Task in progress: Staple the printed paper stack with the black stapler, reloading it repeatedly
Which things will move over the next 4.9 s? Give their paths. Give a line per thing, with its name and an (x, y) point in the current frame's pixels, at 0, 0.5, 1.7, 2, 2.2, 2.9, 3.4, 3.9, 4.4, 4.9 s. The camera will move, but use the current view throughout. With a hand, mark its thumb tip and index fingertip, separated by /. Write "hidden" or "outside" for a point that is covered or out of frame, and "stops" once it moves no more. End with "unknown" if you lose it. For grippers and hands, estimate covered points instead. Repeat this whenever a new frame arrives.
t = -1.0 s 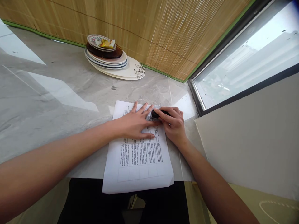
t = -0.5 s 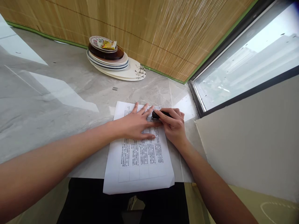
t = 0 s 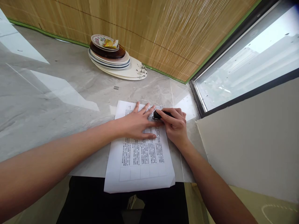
black stapler: (162, 114) (162, 114) (173, 110) (175, 109) (171, 109) (139, 119) (150, 115) (150, 115) (155, 102) (159, 100)
printed paper stack: (140, 147) (140, 147) (139, 142) (141, 143) (147, 134) stops
left hand: (156, 138)/(162, 126) (156, 138)/(162, 126) (149, 122)/(154, 116) (151, 114)/(153, 111) (140, 90)/(140, 98) (132, 82)/(133, 91) (139, 90)/(141, 98) (136, 90)/(140, 97) (132, 73)/(140, 84) (130, 86)/(135, 83)
right hand: (165, 116)/(154, 110) (165, 116)/(154, 110) (169, 111)/(172, 109) (174, 110)/(177, 108) (168, 112)/(172, 108) (139, 126)/(142, 119) (160, 115)/(152, 110) (160, 118)/(153, 110) (155, 107)/(146, 100) (156, 106)/(153, 95)

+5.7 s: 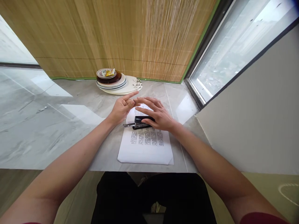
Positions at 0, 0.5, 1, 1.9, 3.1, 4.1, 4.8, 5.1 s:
black stapler: (144, 123) (144, 123) (144, 123) (149, 109) stops
strip of staples: (135, 101) (144, 99) (169, 103) hidden (167, 103) (167, 103) hidden hidden
left hand: (137, 101)/(138, 93) (131, 96)/(135, 96) (120, 107)/(124, 104) (127, 95)/(131, 98) (141, 114)/(141, 111) stops
right hand: (141, 120)/(134, 111) (147, 109)/(141, 104) (169, 103)/(166, 103) (149, 110)/(146, 103) (148, 112)/(142, 105) (149, 112)/(143, 104) stops

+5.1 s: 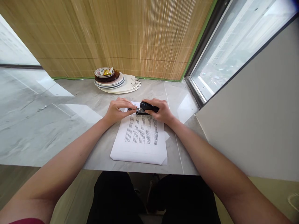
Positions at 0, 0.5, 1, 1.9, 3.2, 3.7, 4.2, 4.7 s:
left hand: (137, 111)/(137, 110) (137, 111)/(137, 110) (137, 111)/(137, 110) (134, 106)/(132, 105) (136, 109)/(135, 106) stops

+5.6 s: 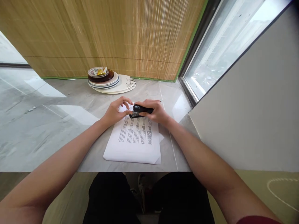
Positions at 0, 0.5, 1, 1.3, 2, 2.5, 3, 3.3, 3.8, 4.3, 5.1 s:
black stapler: (141, 111) (148, 98) (158, 102) (157, 105) (156, 107) (153, 109) (148, 108) (147, 109) (147, 109) (146, 110) (153, 106)
left hand: (135, 111)/(131, 105) (134, 112)/(135, 105) (135, 116)/(138, 110) (136, 119)/(141, 111) (134, 123)/(146, 118) (135, 125)/(148, 119) (137, 125)/(148, 120) stops
right hand: (140, 112)/(134, 105) (148, 101)/(146, 92) (154, 105)/(152, 96) (152, 109)/(148, 101) (151, 112)/(147, 104) (147, 113)/(142, 107) (144, 110)/(138, 108) (144, 111)/(137, 109) (144, 111)/(137, 110) (144, 112)/(139, 113) (153, 109)/(151, 104)

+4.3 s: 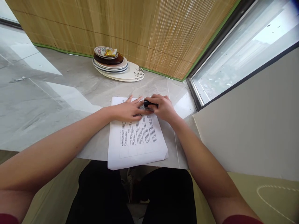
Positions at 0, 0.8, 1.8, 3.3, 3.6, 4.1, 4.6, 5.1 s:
black stapler: (151, 104) (159, 101) (157, 120) (137, 116) (140, 114) (140, 116) (139, 113) (138, 116)
printed paper stack: (136, 131) (136, 132) (140, 142) stops
left hand: (141, 118)/(152, 115) (143, 118)/(151, 114) (125, 80)/(130, 89) (123, 121)/(128, 113) (128, 125)/(129, 115) (127, 123)/(130, 115) (125, 121)/(129, 116) (125, 121)/(128, 116)
right hand: (151, 105)/(145, 106) (160, 104)/(158, 98) (165, 100)/(168, 100) (141, 133)/(146, 123) (152, 126)/(148, 118) (160, 121)/(158, 124) (157, 122)/(165, 128) (157, 121)/(165, 127)

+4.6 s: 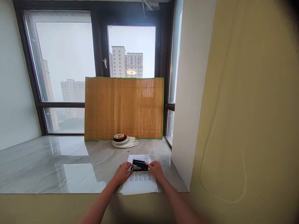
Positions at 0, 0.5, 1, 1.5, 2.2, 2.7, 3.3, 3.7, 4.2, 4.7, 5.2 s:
left hand: (132, 171)/(134, 168) (132, 171)/(133, 168) (132, 171)/(133, 168) (132, 171)/(133, 168) (132, 172)/(133, 169) (133, 172)/(133, 169) (133, 173)/(132, 168) (128, 159)/(131, 161) (131, 163)/(133, 164) (133, 163)/(132, 163) (134, 162)/(133, 164)
right hand: (149, 166)/(154, 169) (149, 166)/(155, 168) (150, 166)/(155, 169) (150, 166)/(156, 169) (150, 164)/(156, 168) (149, 164)/(155, 168) (140, 168)/(142, 164) (142, 167)/(139, 164) (140, 169)/(135, 168) (142, 166)/(139, 164) (142, 169)/(142, 165)

